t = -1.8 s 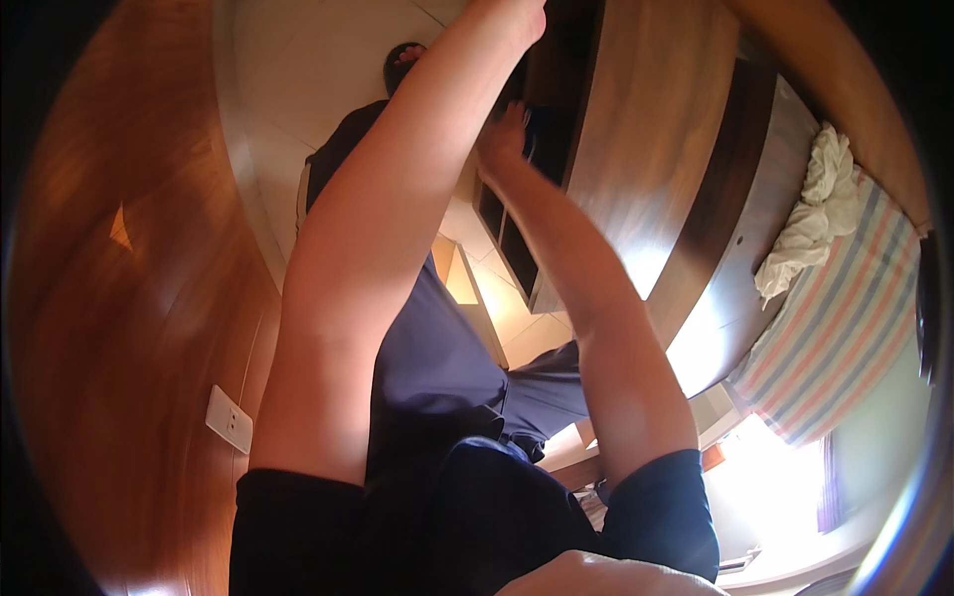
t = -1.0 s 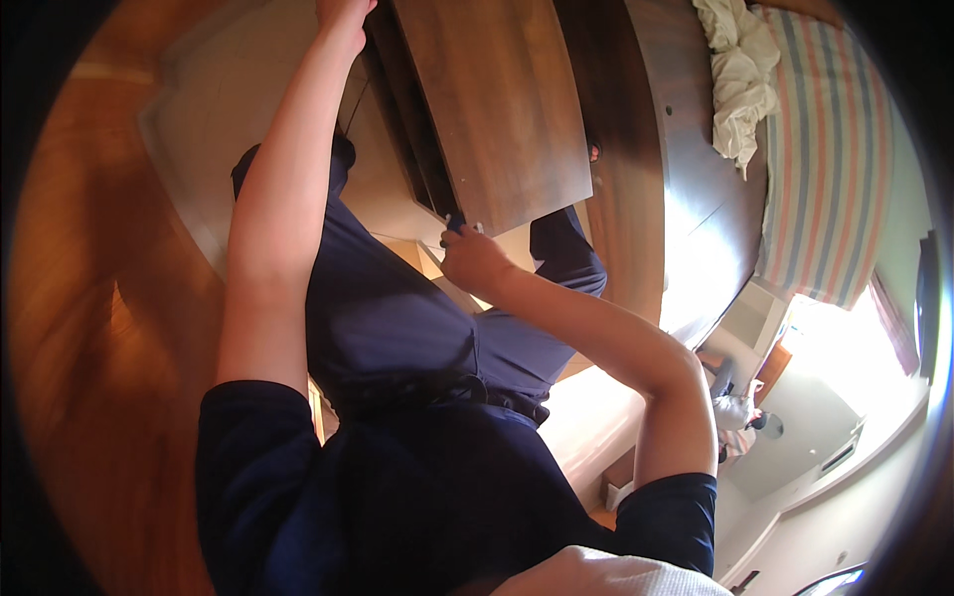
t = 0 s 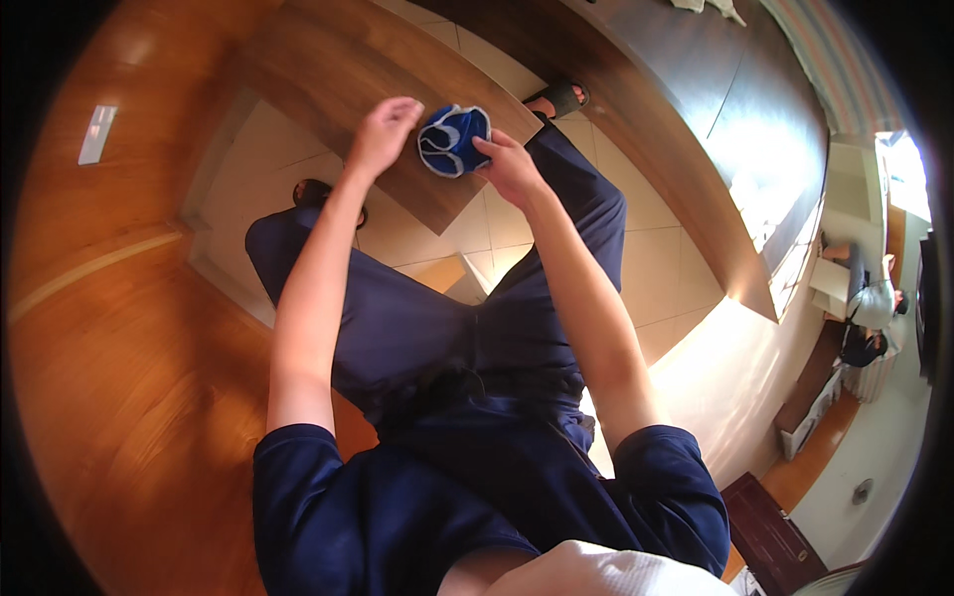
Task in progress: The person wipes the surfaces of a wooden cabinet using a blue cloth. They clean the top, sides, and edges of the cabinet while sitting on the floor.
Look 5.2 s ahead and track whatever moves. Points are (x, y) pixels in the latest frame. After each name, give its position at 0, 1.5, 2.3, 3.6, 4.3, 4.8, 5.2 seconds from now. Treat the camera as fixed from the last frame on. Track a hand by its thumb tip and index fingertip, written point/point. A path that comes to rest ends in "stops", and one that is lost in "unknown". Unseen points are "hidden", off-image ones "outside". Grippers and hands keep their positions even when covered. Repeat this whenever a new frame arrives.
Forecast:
blue cloth with white trim: (453, 140) (445, 155) (433, 152) (438, 148) (432, 154) stops
left hand: (417, 107)/(412, 103) (421, 158)/(438, 139) (406, 140)/(381, 132) (398, 152)/(398, 152) (389, 159)/(385, 157) (391, 172)/(370, 166) (384, 169)/(371, 162)
right hand: (481, 135)/(470, 133) (457, 162)/(455, 157) (468, 162)/(478, 145) (475, 157)/(495, 138) (477, 173)/(480, 167) (475, 184)/(482, 172) (483, 163)/(479, 156)

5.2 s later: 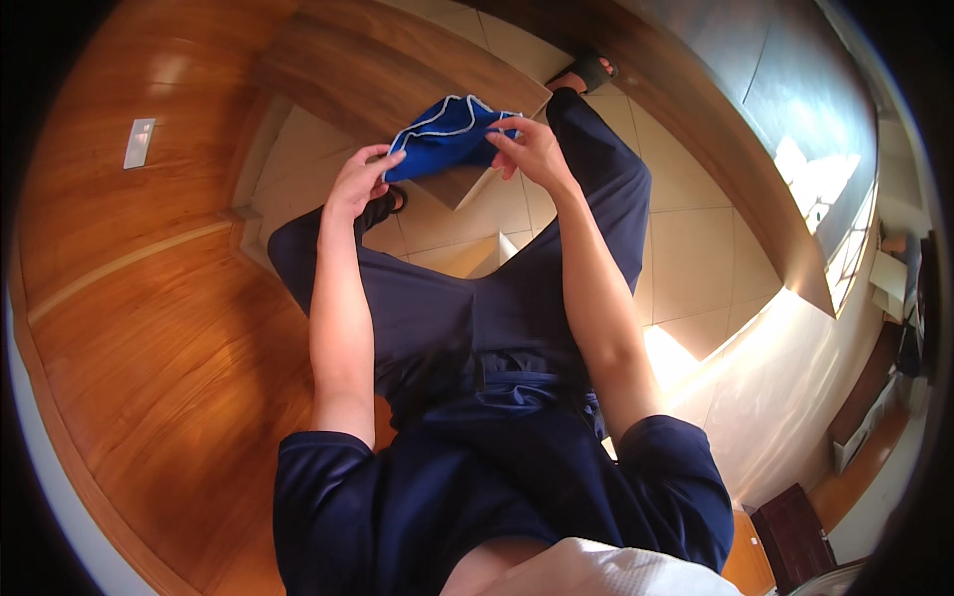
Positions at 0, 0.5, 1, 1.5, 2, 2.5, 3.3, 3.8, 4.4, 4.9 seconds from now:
blue cloth with white trim: (446, 137) (403, 13) (449, 118) (459, 143) (457, 117) (455, 110) (460, 124) (459, 118) (466, 114) (475, 124)
left hand: (399, 151)/(390, 147) (321, 34)/(327, 26) (410, 165)/(413, 159) (413, 217)/(425, 195) (404, 101)/(407, 105) (459, 130)/(453, 99) (427, 150)/(427, 135) (411, 110)/(408, 105) (463, 133)/(460, 99) (462, 106)/(482, 115)
right hand: (492, 137)/(490, 131) outside (506, 148)/(513, 150) (520, 195)/(517, 183) (503, 91)/(517, 94) (464, 142)/(464, 112) (508, 147)/(506, 133) (503, 102)/(509, 94) (494, 133)/(487, 108) (504, 118)/(482, 150)

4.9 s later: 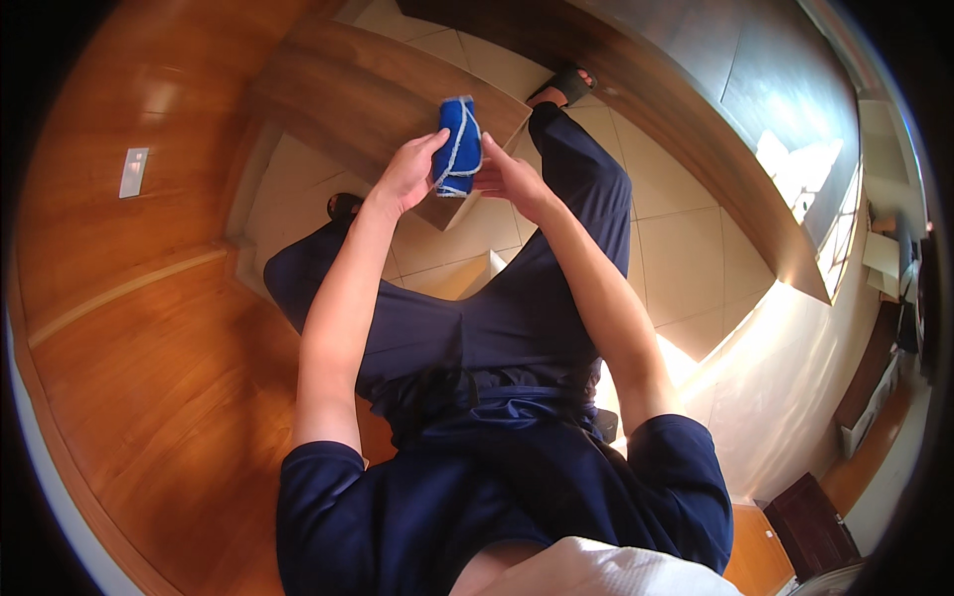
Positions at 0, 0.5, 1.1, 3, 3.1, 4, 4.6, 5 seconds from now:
blue cloth with white trim: (458, 146) (492, 167) (569, 137) (477, 168) (476, 173) (456, 153) (422, 120) (456, 159)
left hand: (444, 129)/(464, 137) (497, 176)/(496, 183) (521, 127)/(512, 110) (388, 113)/(372, 92) (386, 117)/(372, 95) (378, 121)/(364, 98) stops
right hand: (485, 138)/(467, 170) (496, 140)/(486, 145) (560, 127)/(561, 126) (471, 159)/(470, 168) (470, 164)/(470, 173) (453, 147)/(453, 159) (419, 121)/(422, 130) (450, 155)/(454, 163)

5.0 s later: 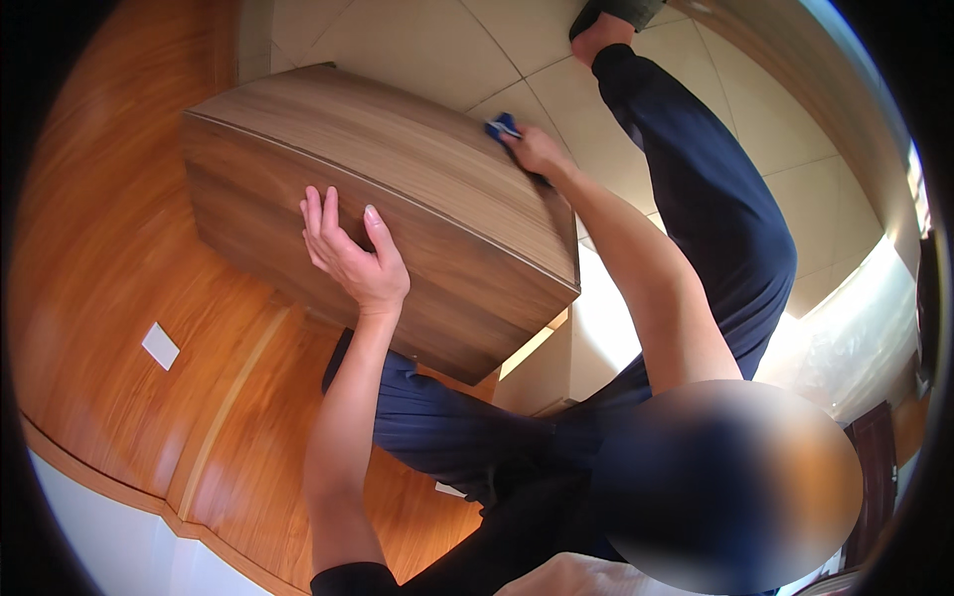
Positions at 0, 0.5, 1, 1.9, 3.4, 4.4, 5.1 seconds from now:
blue cloth with white trim: (504, 131) (424, 104) (314, 96) (230, 90) (185, 114) (370, 95) (614, 210)
left hand: (373, 210)/(331, 187) (377, 211)/(333, 187) (384, 209)/(338, 185) (409, 225)/(357, 196) (431, 229)/(374, 198) (409, 206)/(356, 181) (347, 198)/(324, 187)
right hand: (494, 133)/(503, 134) (426, 118)/(437, 121) (315, 108)/(330, 109) (242, 93)/(260, 94) (188, 109)/(189, 105) (377, 108)/(372, 95) (583, 216)/(615, 187)

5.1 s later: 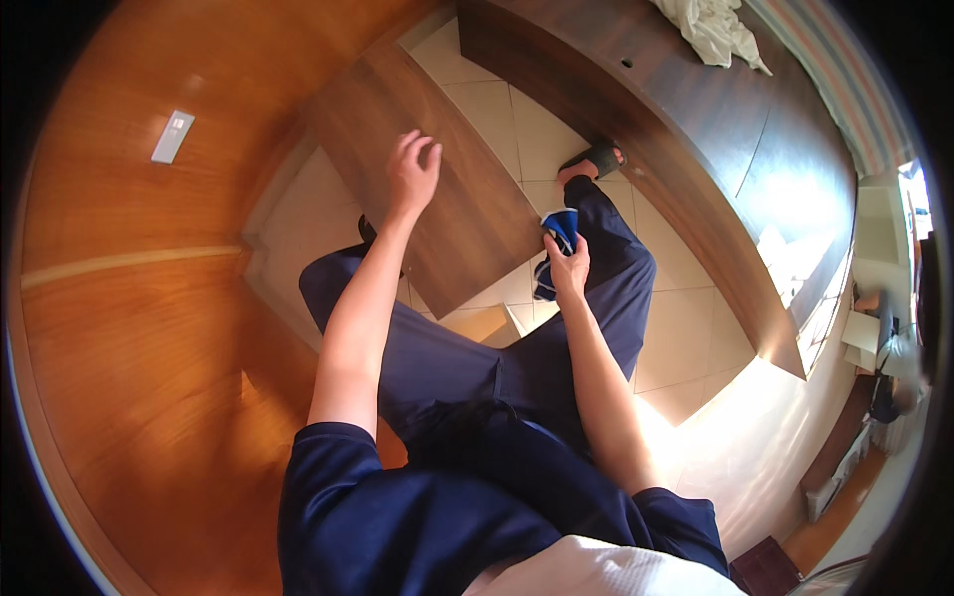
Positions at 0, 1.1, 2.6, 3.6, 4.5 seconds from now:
blue cloth with white trim: (558, 244) (586, 229) (495, 257) (461, 204) (507, 241)
low wooden cabinet: (425, 171) (447, 161) (468, 136) stops
left hand: (432, 150)/(419, 139) (455, 194)/(451, 207) (492, 268)/(500, 253) (468, 211)/(456, 202) (502, 251)/(500, 233)
right hand: (541, 238)/(560, 236) (583, 209)/(590, 207) (511, 247)/(510, 228) (530, 236)/(542, 213) (510, 182)/(512, 167)

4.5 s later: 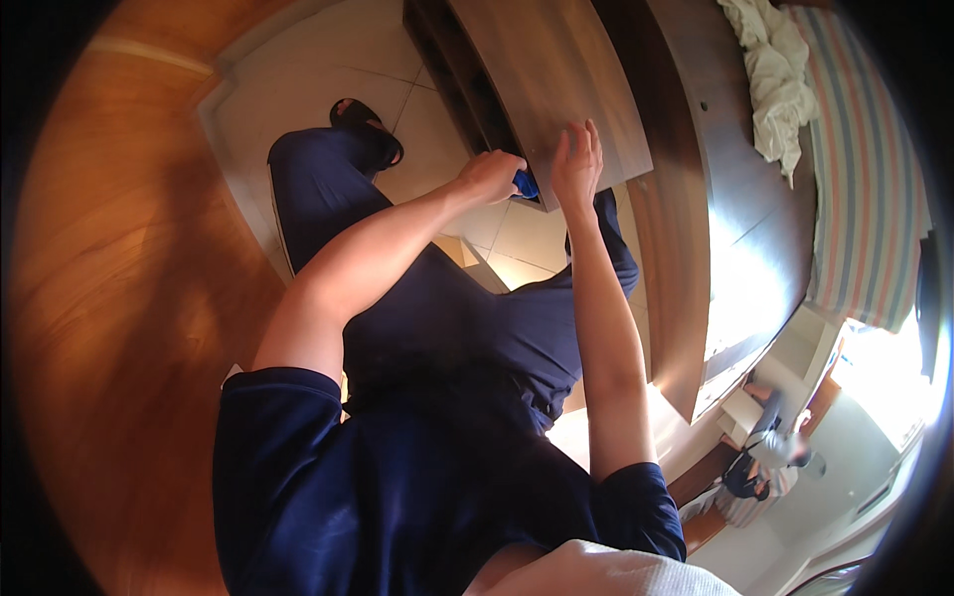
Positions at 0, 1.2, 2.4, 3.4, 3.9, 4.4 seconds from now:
blue cloth with white trim: (523, 183) (458, 37) (417, 37) (496, 219) (521, 232) (474, 224)
left hand: (514, 191)/(519, 172) (461, 36)/(447, 24) (418, 36)/(411, 28) (498, 219)/(500, 222) (530, 228)/(537, 232) (484, 222)/(481, 225)
right hand: (565, 134)/(573, 123) (556, 115)/(571, 104) stops

